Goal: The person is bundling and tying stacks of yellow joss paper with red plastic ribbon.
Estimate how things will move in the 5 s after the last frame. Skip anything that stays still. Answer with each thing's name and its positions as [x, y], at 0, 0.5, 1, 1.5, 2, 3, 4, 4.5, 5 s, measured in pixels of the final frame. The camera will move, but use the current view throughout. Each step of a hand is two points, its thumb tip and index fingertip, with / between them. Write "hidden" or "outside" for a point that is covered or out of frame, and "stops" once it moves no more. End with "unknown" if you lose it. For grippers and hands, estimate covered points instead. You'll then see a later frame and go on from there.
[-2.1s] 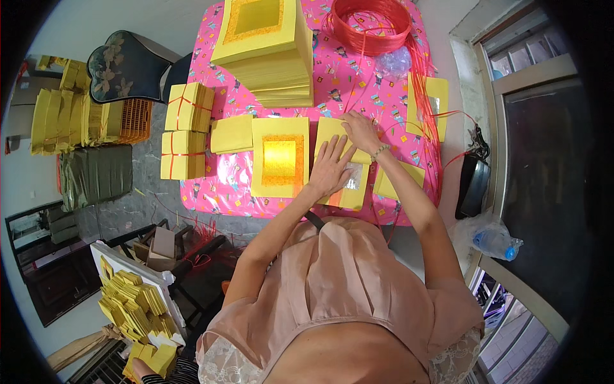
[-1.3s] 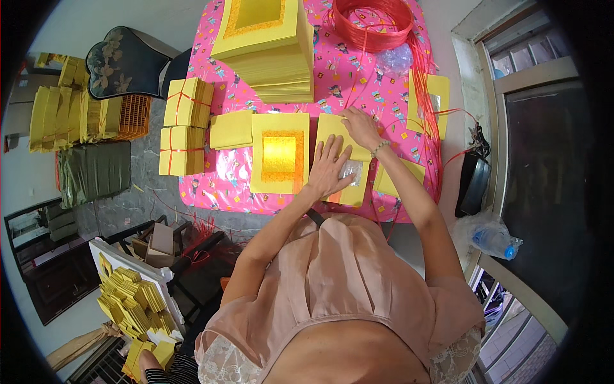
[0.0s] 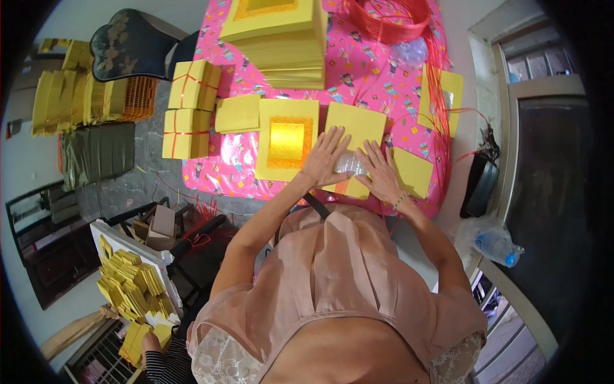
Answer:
batch of yellow silver-foil joss paper: [355, 128] [354, 132] [355, 122] [415, 166] [409, 174] [410, 174] [411, 184] stops
left hand: [351, 174]/[348, 134] [354, 153]/[353, 127] [338, 124]/[324, 106] [366, 161]/[364, 142] [346, 165]/[350, 154] [327, 181]/[333, 168] [328, 191]/[332, 177] [330, 192]/[334, 176] [334, 191]/[335, 173]
right hand: [359, 176]/[360, 150] [373, 153]/[371, 137] [373, 144]/[379, 126] [426, 176]/[427, 168] [419, 183]/[425, 181] [422, 185]/[428, 183] [361, 192]/[364, 187] [361, 192]/[364, 177] [362, 116]/[368, 105]

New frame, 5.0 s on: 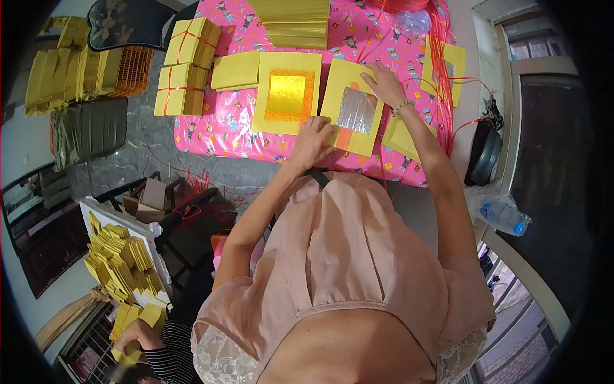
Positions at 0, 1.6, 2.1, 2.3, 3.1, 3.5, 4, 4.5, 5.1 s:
batch of yellow silver-foil joss paper: [352, 108] [352, 108] [354, 106] [353, 105] [354, 104] [355, 94] [356, 93] [356, 99] [363, 105]
left hand: [332, 149]/[333, 129] [334, 149]/[335, 119] [333, 148]/[335, 133] [334, 147]/[335, 132] [340, 145]/[336, 131] [331, 125]/[337, 112] [328, 119]/[329, 112] [327, 125]/[328, 117] [327, 126]/[332, 118]
right hand: [361, 75]/[367, 66] [360, 155]/[364, 145] [362, 144]/[366, 143] [362, 144]/[367, 143] [365, 144]/[367, 140] [383, 103]/[387, 85] [406, 54]/[381, 53] [407, 64]/[384, 73] [412, 63]/[389, 73]

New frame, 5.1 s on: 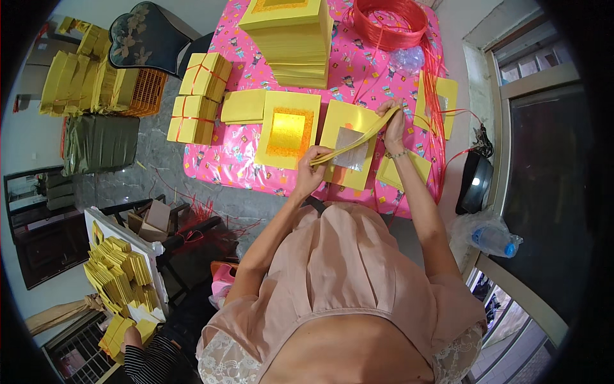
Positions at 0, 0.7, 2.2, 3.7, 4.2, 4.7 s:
batch of yellow silver-foil joss paper: [357, 142] [362, 151] [356, 146] [371, 149] [366, 141] [359, 139]
left hand: [324, 161]/[328, 155] [349, 163]/[348, 143] [347, 138]/[352, 134] [355, 149]/[338, 130] [361, 141]/[345, 123] [349, 136]/[335, 119]
right hand: [403, 99]/[381, 111] [360, 114]/[340, 116] [361, 145]/[360, 134] [368, 156]/[369, 136] [386, 128]/[378, 123] [382, 128]/[380, 136]

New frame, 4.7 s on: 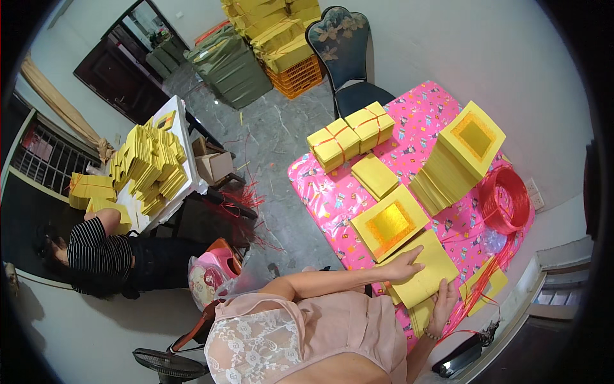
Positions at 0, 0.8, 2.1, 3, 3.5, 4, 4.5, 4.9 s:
batch of yellow silver-foil joss paper: [425, 274] [418, 278] [420, 312] [431, 317] stops
left hand: [423, 267]/[423, 247] [415, 268]/[422, 252] [425, 298]/[432, 289] [414, 290]/[427, 287] [375, 281]/[389, 276] [376, 280]/[388, 276] [377, 279]/[386, 274] [381, 278]/[385, 272]
right hand: [446, 280]/[440, 284] [414, 293]/[414, 287] [418, 327]/[415, 331] [428, 330]/[434, 333] [386, 302]/[394, 296] [395, 297]/[396, 299] stops

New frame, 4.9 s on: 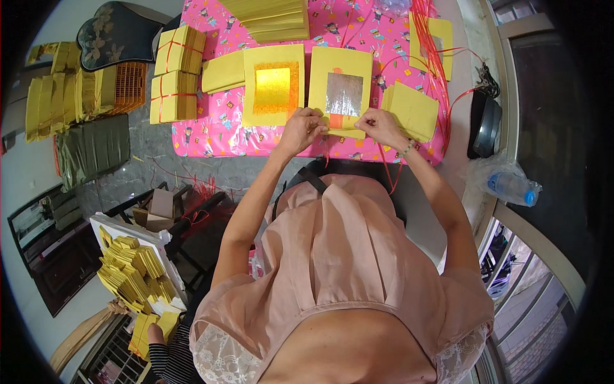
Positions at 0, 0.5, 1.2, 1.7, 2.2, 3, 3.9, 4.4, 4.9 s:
batch of yellow silver-foil joss paper: [340, 91] [340, 92] [340, 90] [341, 82] [343, 71] stops
left hand: [324, 130]/[322, 122] [323, 129]/[321, 125] [324, 129]/[320, 125] [328, 119]/[326, 101] [349, 113]/[354, 82] unknown
right hand: [357, 126]/[362, 127] [357, 125]/[363, 128] [358, 124]/[364, 128] [363, 106]/[368, 109] [365, 59]/[369, 62] [340, 59]/[340, 53] [340, 62]/[338, 53] [352, 104]/[348, 83] [347, 114]/[350, 85]

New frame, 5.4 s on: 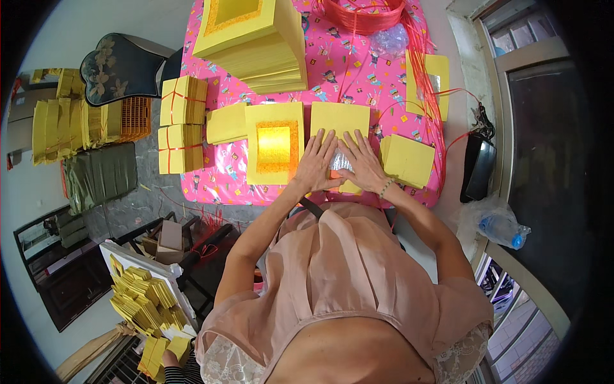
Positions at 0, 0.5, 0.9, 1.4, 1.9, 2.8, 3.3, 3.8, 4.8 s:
batch of yellow silver-foil joss paper: [340, 125] [340, 126] [340, 123] [340, 119] [402, 146] [402, 156] [407, 162] stops
left hand: [343, 179]/[335, 138] [340, 179]/[324, 140] [332, 160]/[324, 134] [317, 123]/[307, 114] [384, 156]/[382, 142] [374, 172]/[378, 153] [327, 190]/[332, 174] stops
right hand: [341, 170]/[341, 140] [340, 172]/[338, 143] [348, 156]/[343, 134] [354, 141]/[350, 130] [420, 159]/[426, 151] [420, 171]/[429, 169] [356, 191]/[357, 177] [353, 186]/[358, 183] [353, 175]/[359, 175]

